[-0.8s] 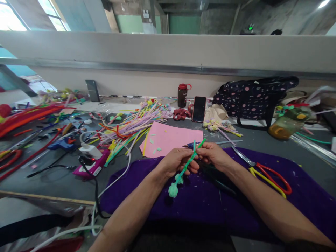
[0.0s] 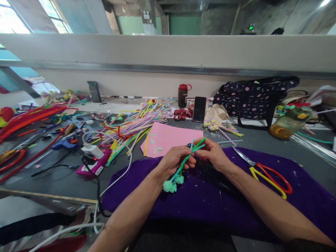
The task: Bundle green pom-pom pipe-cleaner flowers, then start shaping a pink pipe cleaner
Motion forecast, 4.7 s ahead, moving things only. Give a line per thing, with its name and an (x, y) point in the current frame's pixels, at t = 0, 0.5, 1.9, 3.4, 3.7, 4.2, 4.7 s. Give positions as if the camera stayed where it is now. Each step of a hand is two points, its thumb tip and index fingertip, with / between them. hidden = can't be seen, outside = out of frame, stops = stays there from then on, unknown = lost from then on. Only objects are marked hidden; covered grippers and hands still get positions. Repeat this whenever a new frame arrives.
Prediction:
green pom-pom pipe-cleaner flower bunch: (182, 167) (182, 167) (184, 171) (186, 176) (184, 172) (185, 170) (179, 168)
left hand: (192, 152)/(194, 155) (193, 153)/(195, 157) (195, 156)/(194, 161) (195, 151)/(193, 149) (192, 146)/(190, 149) (196, 153)/(194, 156) (190, 151)/(188, 151)
right hand: (196, 153)/(194, 146) (196, 153)/(195, 152) (196, 152)/(197, 154) (193, 152)/(198, 157) (195, 149)/(197, 155) (196, 148)/(197, 153) (198, 152)/(195, 139)

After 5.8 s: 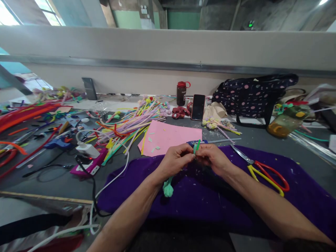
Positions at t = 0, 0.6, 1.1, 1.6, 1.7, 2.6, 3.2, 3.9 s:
green pom-pom pipe-cleaner flower bunch: (173, 176) (176, 168) (174, 179) (177, 170) (176, 169) (173, 175) (172, 171) (171, 177)
left hand: (194, 157)/(194, 158) (191, 150)/(189, 153) (197, 159)/(195, 163) (193, 150)/(192, 153) (193, 150)/(192, 154) (194, 153)/(192, 155) (191, 151)/(188, 154) (195, 154)/(195, 159)
right hand: (196, 154)/(200, 158) (198, 146)/(197, 146) (197, 151)/(195, 152) (199, 148)/(197, 149) (199, 149)/(196, 149) (197, 151)/(199, 153) (197, 156)/(191, 153) (197, 155)/(203, 158)

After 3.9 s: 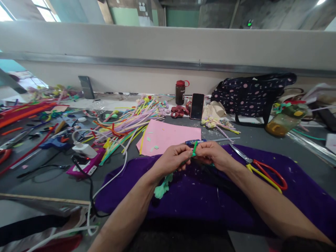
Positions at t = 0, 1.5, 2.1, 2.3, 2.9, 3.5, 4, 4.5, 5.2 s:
right hand: (197, 154)/(202, 157) (195, 157)/(200, 164) (196, 156)/(191, 145) (196, 156)/(191, 148) (197, 157)/(194, 152) (195, 154)/(199, 159) (195, 155)/(191, 143) (198, 154)/(193, 150) (203, 153)/(201, 156)

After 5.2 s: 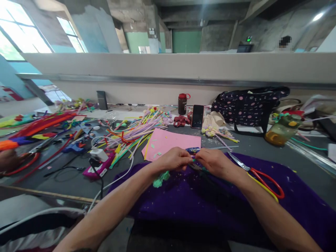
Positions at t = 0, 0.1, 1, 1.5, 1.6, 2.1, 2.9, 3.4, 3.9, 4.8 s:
green pom-pom pipe-cleaner flower bunch: (167, 174) (178, 164) (181, 142) (178, 141) (178, 140) (180, 143) (175, 142) (180, 143) (179, 141) (175, 150)
left hand: (192, 159)/(190, 166) (189, 150)/(190, 146) (183, 143)/(188, 143) (193, 147)/(194, 148) (191, 146)/(192, 148) (184, 142)/(188, 146) (179, 141)/(179, 148) (186, 144)/(190, 145) (189, 148)/(191, 151) (191, 158)/(192, 163)
right hand: (199, 159)/(198, 162) (201, 154)/(200, 156) (197, 165)/(194, 166) (200, 160)/(198, 163) (200, 160)/(198, 163) (194, 162)/(194, 164) (191, 164)/(193, 167) (194, 160)/(195, 162) (193, 160)/(194, 162) (195, 161)/(196, 164)

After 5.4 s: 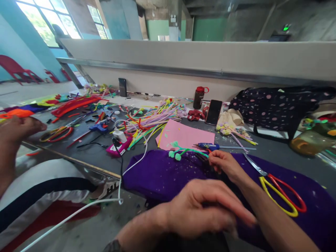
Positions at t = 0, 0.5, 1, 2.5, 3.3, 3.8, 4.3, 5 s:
green pom-pom pipe-cleaner flower bunch: (188, 150) (190, 151) (190, 151) (185, 151) (194, 147) (199, 156) (194, 153) (191, 163)
right hand: (210, 160)/(211, 162) (210, 161)/(210, 163) (212, 160)/(213, 162) (216, 151)/(214, 151) (218, 151)/(215, 147) (220, 154)/(216, 153) (217, 152)/(214, 155) (219, 160)/(213, 155)

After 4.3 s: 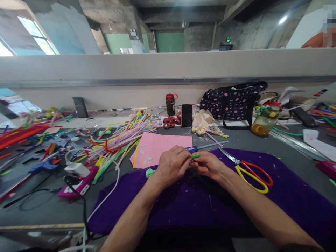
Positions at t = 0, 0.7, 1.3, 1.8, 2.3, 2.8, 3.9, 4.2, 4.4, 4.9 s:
green pom-pom pipe-cleaner flower bunch: (171, 165) (168, 178) (174, 170) (167, 182) (173, 175) (170, 183) (170, 186) (171, 187) (170, 184) (168, 184)
left hand: (189, 159)/(191, 160) (189, 162)/(188, 164) (189, 161)/(192, 164) (189, 165)/(188, 168) (192, 166)/(194, 169) (190, 163)/(190, 165) (190, 166)/(191, 168) (190, 161)/(192, 170) (189, 164)/(189, 172) (186, 165)/(188, 172)
right hand: (193, 158)/(192, 161) (195, 165)/(189, 162) (194, 157)/(196, 166) (195, 167)/(190, 164) (194, 160)/(198, 168) (195, 165)/(191, 163) (195, 165)/(194, 167) (196, 161)/(201, 164) (197, 157)/(201, 162) (196, 162)/(190, 156)

